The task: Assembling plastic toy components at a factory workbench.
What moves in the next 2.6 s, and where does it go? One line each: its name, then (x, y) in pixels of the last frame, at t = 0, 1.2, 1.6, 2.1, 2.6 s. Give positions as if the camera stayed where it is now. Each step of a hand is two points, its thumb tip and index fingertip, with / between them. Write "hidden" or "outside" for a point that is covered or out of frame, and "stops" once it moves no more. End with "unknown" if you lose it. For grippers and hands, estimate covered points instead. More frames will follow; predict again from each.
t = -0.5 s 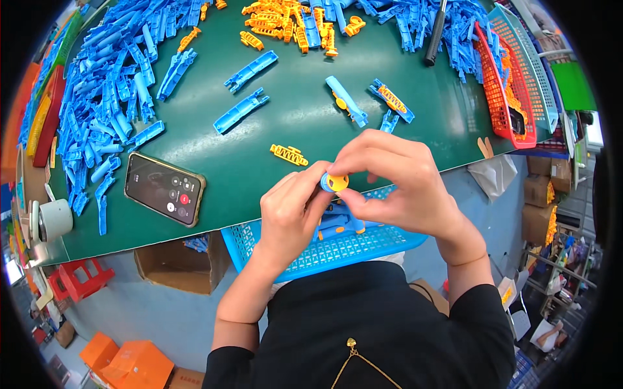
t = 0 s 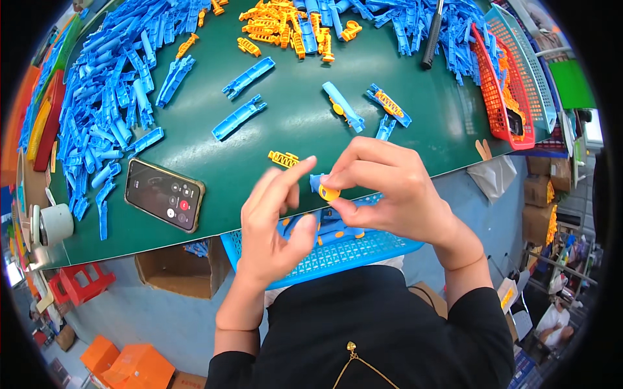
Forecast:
blue toy shell with yellow insert: (343, 106) (343, 106) (343, 106) (346, 103) (278, 184)
left hand: (315, 207)/(312, 166) (321, 187)/(337, 190) (332, 189)/(335, 193) (338, 223)/(339, 199) (267, 170)/(290, 153)
right hand: (345, 199)/(334, 185) (332, 196)/(344, 183) (401, 149)/(401, 129) (357, 129)/(360, 107) (341, 110)/(338, 99)

